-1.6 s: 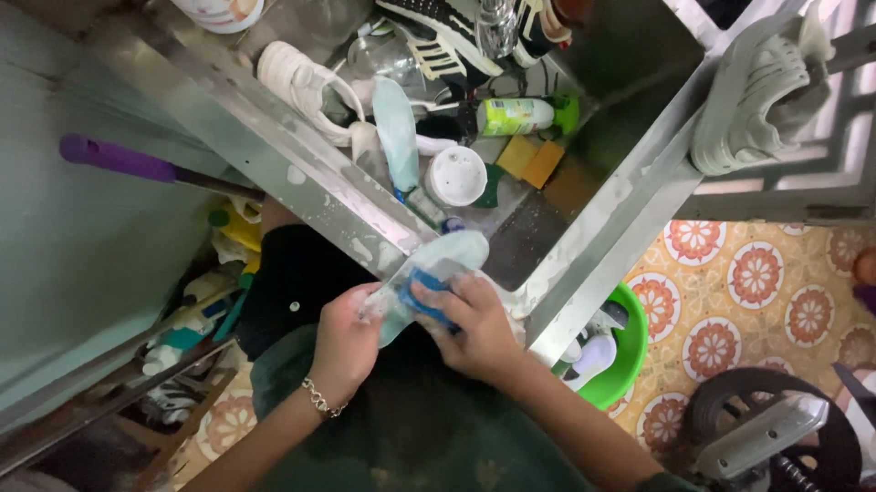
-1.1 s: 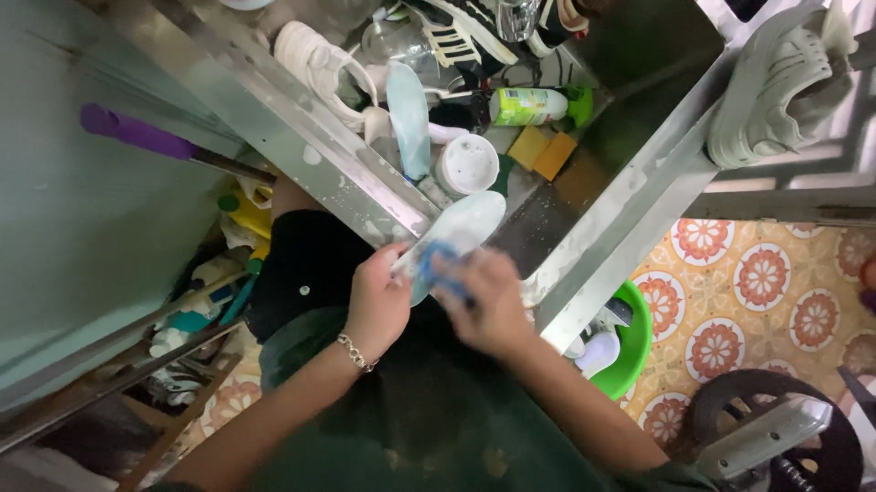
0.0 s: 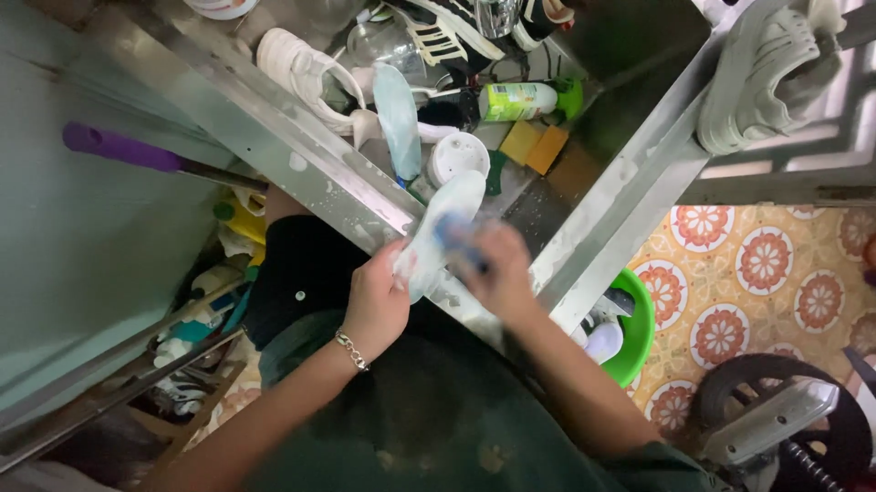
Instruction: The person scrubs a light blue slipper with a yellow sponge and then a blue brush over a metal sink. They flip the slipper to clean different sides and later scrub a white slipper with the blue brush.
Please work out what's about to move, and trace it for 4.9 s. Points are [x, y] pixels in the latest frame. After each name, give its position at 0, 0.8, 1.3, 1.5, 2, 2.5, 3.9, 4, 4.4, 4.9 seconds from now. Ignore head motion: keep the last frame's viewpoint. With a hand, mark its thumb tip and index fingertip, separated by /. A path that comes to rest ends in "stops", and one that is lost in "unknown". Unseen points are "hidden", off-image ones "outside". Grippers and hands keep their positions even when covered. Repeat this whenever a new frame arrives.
light blue insole: [439, 232] [438, 222] [442, 220] [442, 216] [444, 214] [445, 209] [443, 216] stops
blue scrub brush: [461, 242] [461, 249] [480, 243] [475, 246] [470, 242] [471, 235] [453, 284] [482, 251] [443, 271] [441, 266]
left hand: [401, 275]/[404, 240] [426, 287]/[424, 242] [432, 279]/[433, 224] [430, 275]/[429, 223] [436, 277]/[431, 218] [434, 277]/[437, 224] [428, 282]/[428, 217] [429, 283]/[431, 218] [424, 255]/[415, 214] [436, 277]/[425, 215]
right hand: [441, 259]/[453, 235] [449, 266]/[453, 238] [468, 256]/[472, 227] [461, 260]/[463, 233] [456, 263]/[454, 244] [464, 265]/[450, 239] [444, 305]/[442, 277] [469, 266]/[474, 237] [431, 295]/[431, 265] [430, 287]/[429, 259]

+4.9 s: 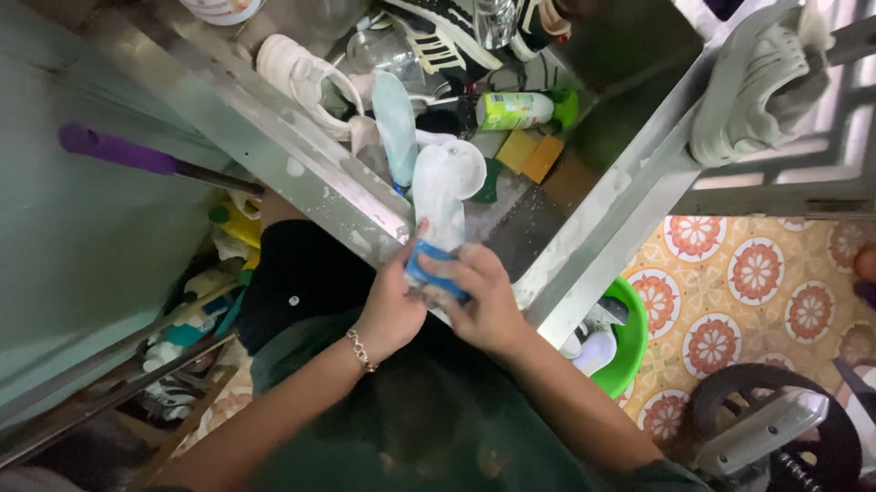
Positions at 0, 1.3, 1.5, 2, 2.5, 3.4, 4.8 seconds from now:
blue scrub brush: [437, 271] [468, 226] [454, 250] [466, 271] [471, 272] [437, 289] [472, 245]
right hand: [426, 292]/[425, 264] [461, 250]/[450, 225] [452, 278]/[435, 250] [455, 289]/[454, 263] [461, 292]/[457, 265] [424, 311]/[424, 284] [458, 260]/[462, 228]

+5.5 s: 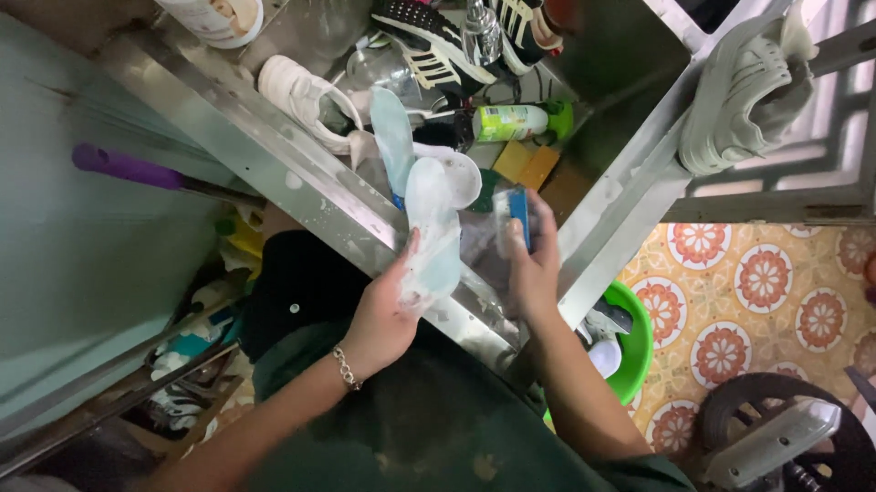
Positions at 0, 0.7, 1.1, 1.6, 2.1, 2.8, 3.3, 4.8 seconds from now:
light blue insole: [433, 232] [436, 236] [434, 258] [444, 270] [438, 247] [444, 235] [445, 233] [426, 235]
blue scrub brush: [513, 221] [493, 254] [494, 262] [523, 222] [480, 263] [427, 289] [419, 287] [459, 245]
left hand: [420, 300]/[415, 228] [445, 255]/[395, 172] [422, 191]/[403, 169] [393, 286]/[397, 237] [414, 290]/[406, 253] [418, 278]/[411, 242] [416, 282]/[413, 239] [408, 288]/[413, 237]
right hand: [515, 219]/[530, 187] [446, 288]/[470, 233] [457, 300]/[474, 243] [494, 249]/[525, 194] [459, 278]/[486, 230] [419, 312]/[415, 281] [414, 311]/[405, 279] [449, 261]/[450, 231]

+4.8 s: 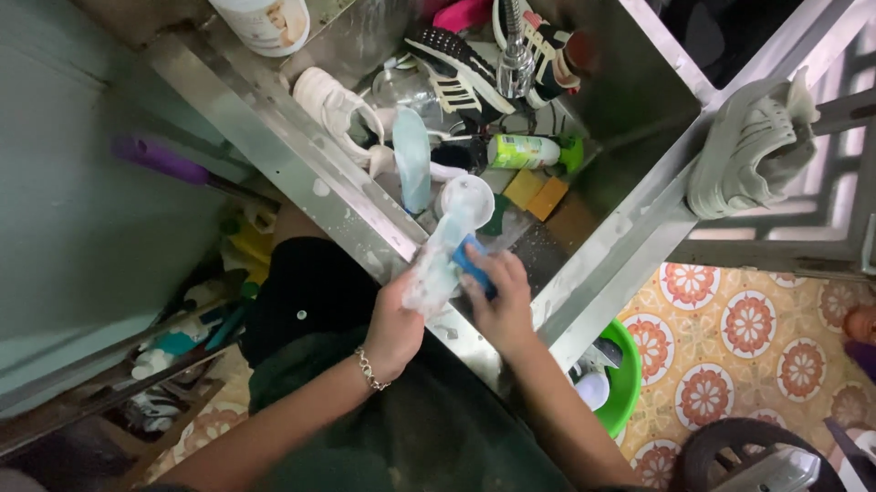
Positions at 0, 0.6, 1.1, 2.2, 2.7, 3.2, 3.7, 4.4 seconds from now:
light blue insole: [445, 253] [436, 272] [436, 279] [444, 275] [444, 272] [460, 259] [462, 259] [449, 274]
blue scrub brush: [475, 265] [458, 291] [457, 265] [463, 251] [453, 266] [438, 274] [425, 289] [447, 277]
left hand: [423, 303]/[431, 254] [412, 312]/[414, 280] [412, 309]/[418, 275] [415, 305]/[431, 271] [418, 304]/[428, 275] [416, 307]/[435, 280] [412, 307]/[426, 274] [413, 312]/[430, 270]
right hand: [463, 279]/[468, 250] [449, 309]/[444, 280] [448, 284]/[444, 254] [456, 272]/[448, 246] [440, 287]/[431, 265] [435, 286]/[418, 274] [415, 314]/[410, 287] [431, 297]/[427, 267]

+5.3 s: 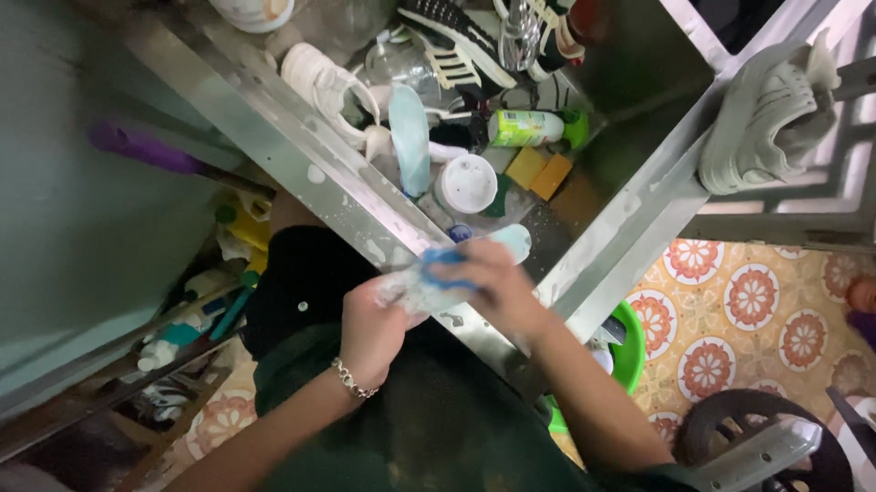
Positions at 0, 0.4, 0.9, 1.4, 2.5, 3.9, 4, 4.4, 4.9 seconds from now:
light blue insole: [452, 273] [450, 275] [457, 263] [461, 267] [441, 259] [456, 223] [462, 234] [435, 280] [451, 268]
blue scrub brush: [450, 271] [486, 249] [442, 275] [434, 282] [475, 267] [514, 255] [521, 259] [492, 298] [550, 272]
left hand: [414, 308]/[417, 275] [415, 301]/[415, 272] [410, 302]/[412, 272] [412, 312]/[418, 275] [412, 304]/[417, 266] [465, 310]/[435, 256] [459, 290]/[418, 240] [444, 240]/[414, 182] [405, 201]/[399, 203]
right hand: [434, 296]/[420, 270] [475, 272]/[467, 250] [426, 300]/[416, 276] [423, 306]/[414, 279] [457, 284]/[454, 258] [468, 275]/[507, 226] [460, 284]/[518, 224] [456, 333]/[490, 257] [499, 300]/[544, 245]

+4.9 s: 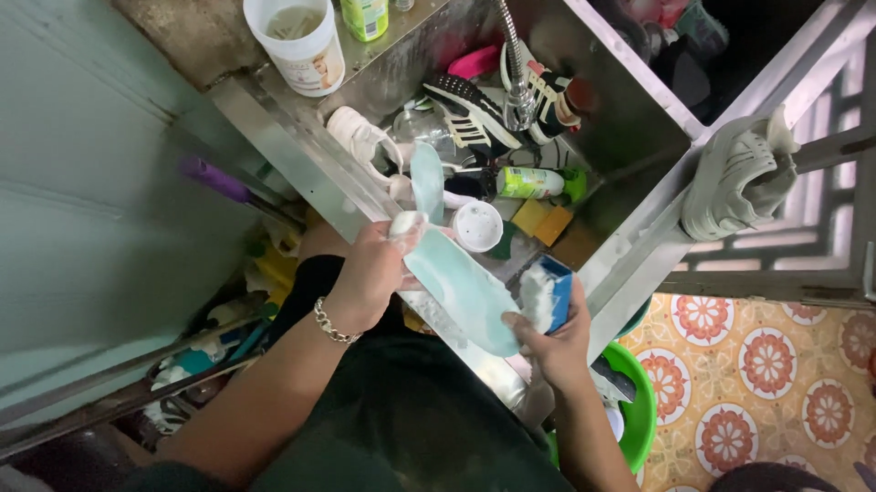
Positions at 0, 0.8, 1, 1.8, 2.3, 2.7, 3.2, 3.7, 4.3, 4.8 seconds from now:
light blue insole: [460, 284] [466, 293] [470, 296] [472, 293] [478, 300] [471, 315] [475, 315] [472, 313] [480, 283] [482, 261]
blue scrub brush: [547, 294] [542, 277] [531, 273] [498, 279] [505, 277] [481, 301] [491, 297] [486, 300] [515, 261] [527, 239]
left hand: [424, 220]/[418, 226] [426, 294]/[444, 264] [426, 311]/[434, 276] [446, 316]/[467, 268] [450, 315]/[466, 277] [465, 302]/[483, 303] [469, 295]/[486, 294] [471, 294]/[485, 298] [473, 278]/[484, 292] [468, 272]/[477, 259]
right hand: [501, 317]/[542, 270] [510, 296]/[557, 249] [521, 288]/[557, 245] [511, 244]/[508, 263] [523, 244]/[510, 260] [495, 262]/[493, 277] [507, 258]/[502, 279] [504, 258]/[497, 277] [535, 226]/[516, 245] [546, 210]/[539, 229]

